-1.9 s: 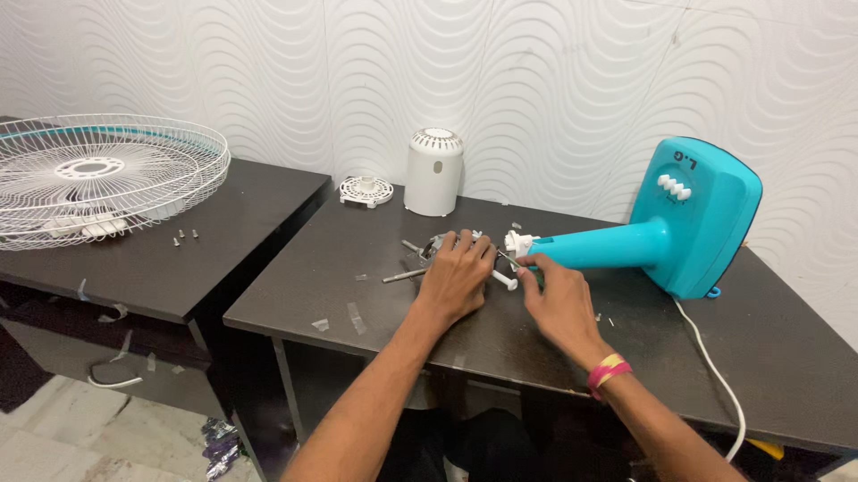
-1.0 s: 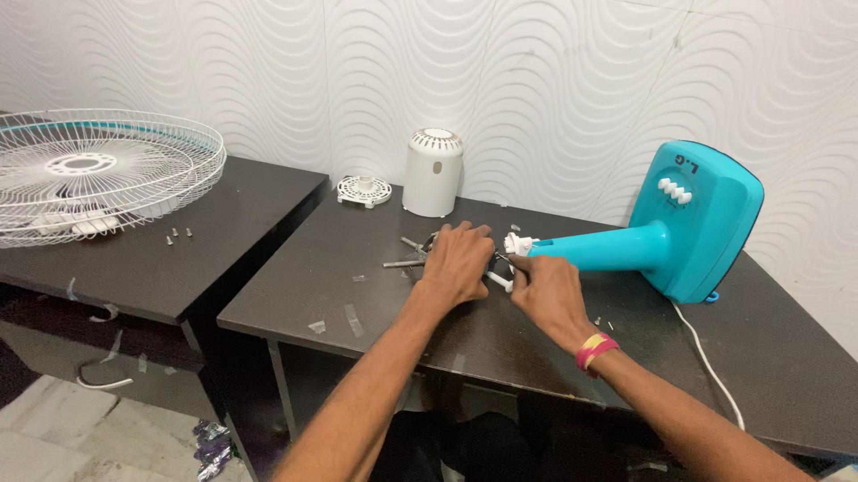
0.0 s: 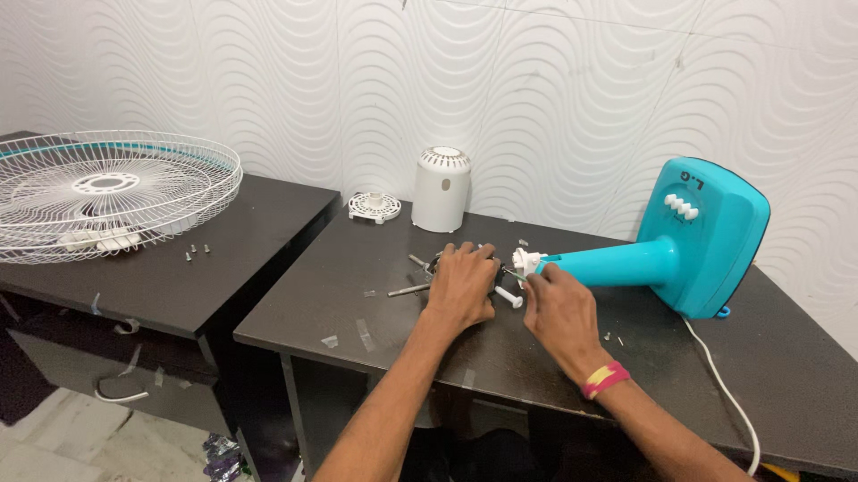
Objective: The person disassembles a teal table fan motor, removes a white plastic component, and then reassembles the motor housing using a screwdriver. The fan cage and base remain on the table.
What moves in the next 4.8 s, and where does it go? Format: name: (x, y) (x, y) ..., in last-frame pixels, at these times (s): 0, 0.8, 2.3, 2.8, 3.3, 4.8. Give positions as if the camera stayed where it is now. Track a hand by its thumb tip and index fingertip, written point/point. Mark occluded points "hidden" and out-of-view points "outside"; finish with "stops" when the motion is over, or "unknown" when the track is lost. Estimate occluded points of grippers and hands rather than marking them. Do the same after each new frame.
metal fan motor: (453, 272) (453, 275) (475, 295) (469, 303) (483, 290) (470, 308)
green-handled screwdriver: (523, 278) (525, 283) (549, 290) (536, 299) (554, 294) (541, 289)
white plastic oscillation pin with black cover: (508, 296) (508, 296) (487, 334) (466, 342) (513, 317) (518, 302)
left hand: (478, 302)/(485, 277) (484, 305)/(492, 275) (472, 326)/(503, 298) (447, 341)/(492, 308) (499, 321)/(511, 279) (492, 308)/(503, 269)
right hand: (527, 288)/(531, 283) (530, 294)/(530, 282) (560, 294)/(549, 299) (544, 302)/(541, 305) (558, 295)/(553, 290) (539, 289)/(538, 277)

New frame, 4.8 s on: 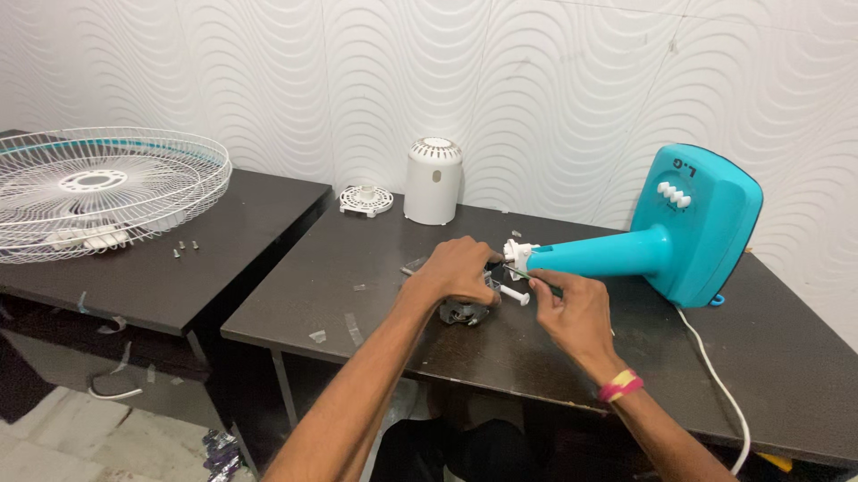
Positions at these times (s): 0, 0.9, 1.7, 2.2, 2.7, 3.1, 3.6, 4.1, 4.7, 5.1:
green-handled screwdriver: (535, 280) (525, 280) (527, 275) (536, 279) (536, 279) (528, 275) (529, 279) (532, 280) (532, 265) (513, 264)
right hand: (532, 279)/(532, 267) (534, 279)/(533, 288) (534, 275)/(532, 268) (528, 281)/(537, 273) (529, 287)/(532, 271) (533, 280)/(533, 270) (536, 281)/(538, 281) (530, 284)/(530, 269) (515, 269)/(522, 267) (506, 265)/(513, 263)

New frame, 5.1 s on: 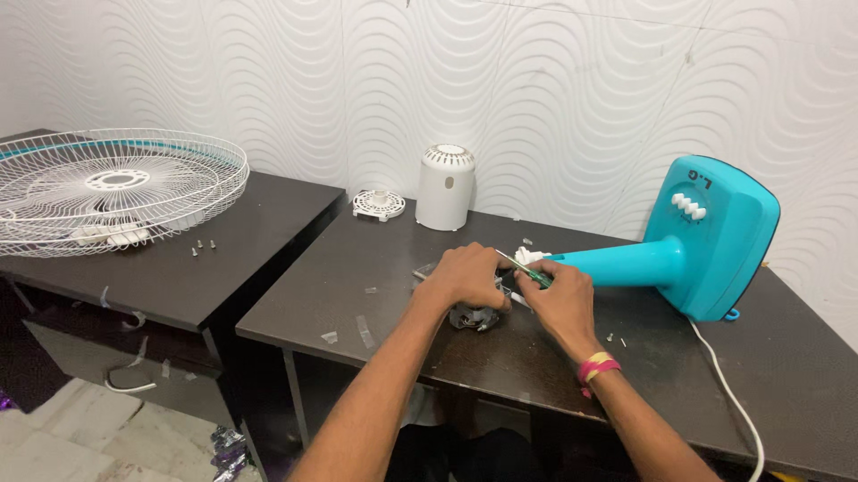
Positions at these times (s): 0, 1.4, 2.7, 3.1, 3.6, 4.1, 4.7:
green-handled screwdriver: (528, 272) (552, 285) (598, 308) (634, 322) stops
white plastic oscillation pin with black cover: (519, 299) (519, 299) (519, 299) (520, 303) (530, 311) (576, 306) (591, 307)
left hand: (500, 310)/(511, 266) (500, 311)/(510, 266) (497, 319)/(514, 271) (495, 316)/(509, 244) (496, 319)/(512, 243) (497, 320)/(516, 248) (482, 328)/(523, 266)
right hand: (519, 272)/(526, 270) (542, 293)/(545, 288) (587, 300)/(592, 290) (511, 283)/(516, 267) (536, 284)/(533, 284) (590, 280)/(578, 280) (605, 278)/(592, 279)

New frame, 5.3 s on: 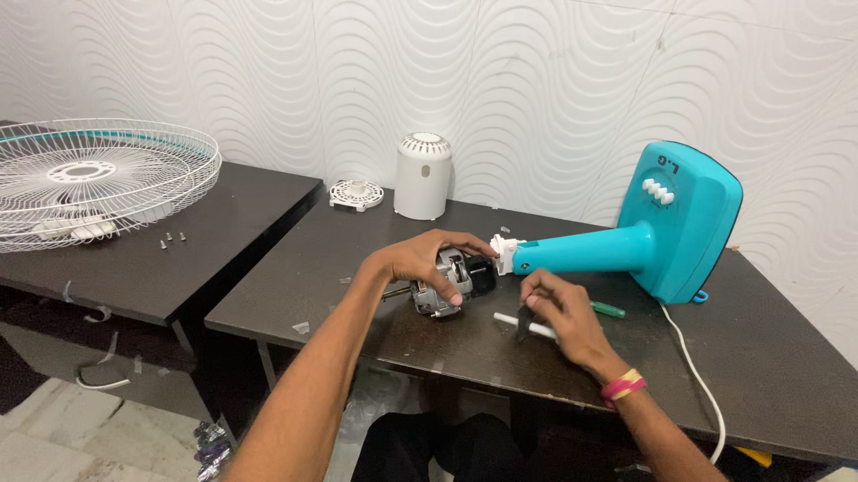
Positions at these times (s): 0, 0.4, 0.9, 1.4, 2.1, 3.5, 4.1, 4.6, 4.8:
metal fan motor: (449, 281) (449, 280) (449, 281) (448, 281) (450, 281) (461, 289) (470, 292) (478, 295) (481, 295)
white plastic oscillation pin with black cover: (526, 324) (516, 325) (519, 323) (529, 311) (517, 298) (506, 293) (508, 299) stops
left hand: (453, 310)/(493, 254) (455, 310)/(493, 253) (454, 311)/(494, 251) (455, 310)/(492, 255) (458, 309)/(490, 257) (481, 314)/(491, 257) (487, 323)/(497, 263) (487, 327)/(504, 268) (488, 326)/(505, 268)
right hand: (529, 297)/(528, 301) (521, 302)/(524, 305) (533, 284)/(524, 302) (552, 271)/(536, 290) (543, 266)/(527, 276) (521, 251)/(521, 262) (511, 308)/(526, 313) stops

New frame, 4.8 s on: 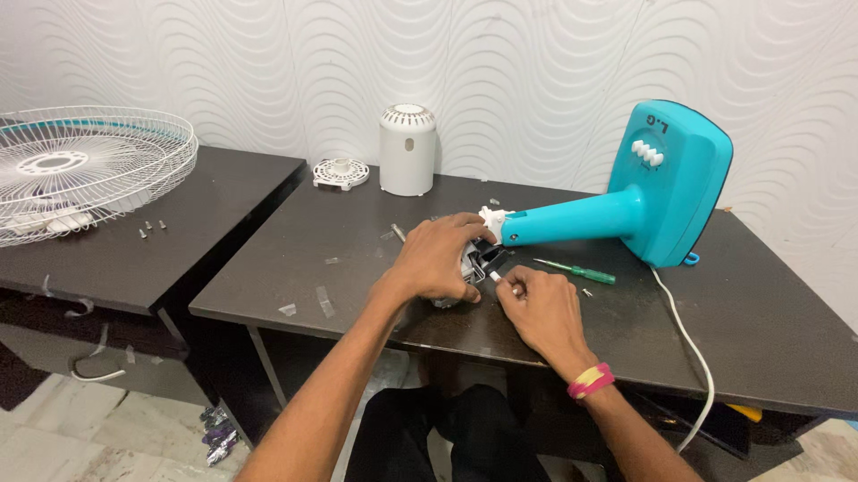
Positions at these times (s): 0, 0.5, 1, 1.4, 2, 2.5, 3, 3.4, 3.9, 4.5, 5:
left hand: (474, 301)/(489, 241) (470, 305)/(490, 243) (469, 309)/(492, 245) (470, 308)/(490, 248) (474, 300)/(474, 220) (475, 307)/(478, 211) (475, 305)/(478, 217) (477, 307)/(480, 220) (480, 307)/(488, 218) (481, 305)/(483, 229) (480, 306)/(482, 229)

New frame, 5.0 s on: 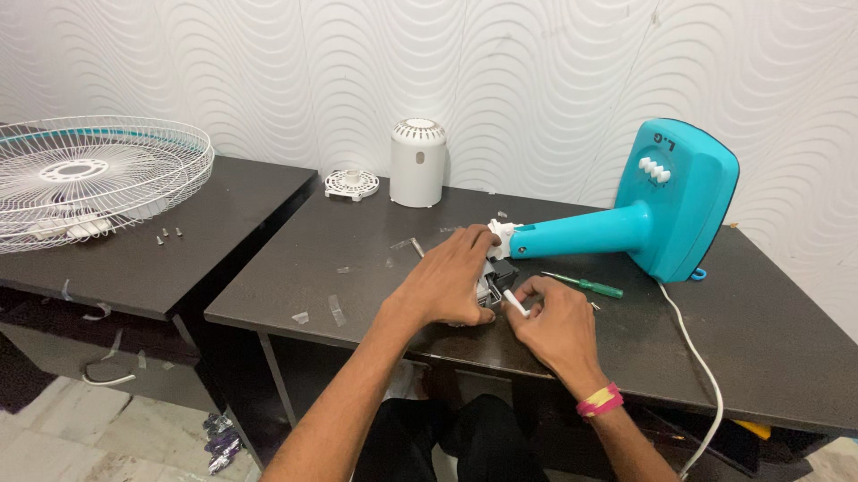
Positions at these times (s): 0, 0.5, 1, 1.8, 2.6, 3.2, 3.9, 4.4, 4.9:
right hand: (509, 306)/(520, 303) (509, 294)/(518, 296) (510, 301)/(519, 301) (507, 301)/(517, 296) (509, 309)/(515, 304) (516, 292)/(521, 291) (518, 290)/(513, 288) (513, 310)/(523, 310) (516, 312)/(527, 312)

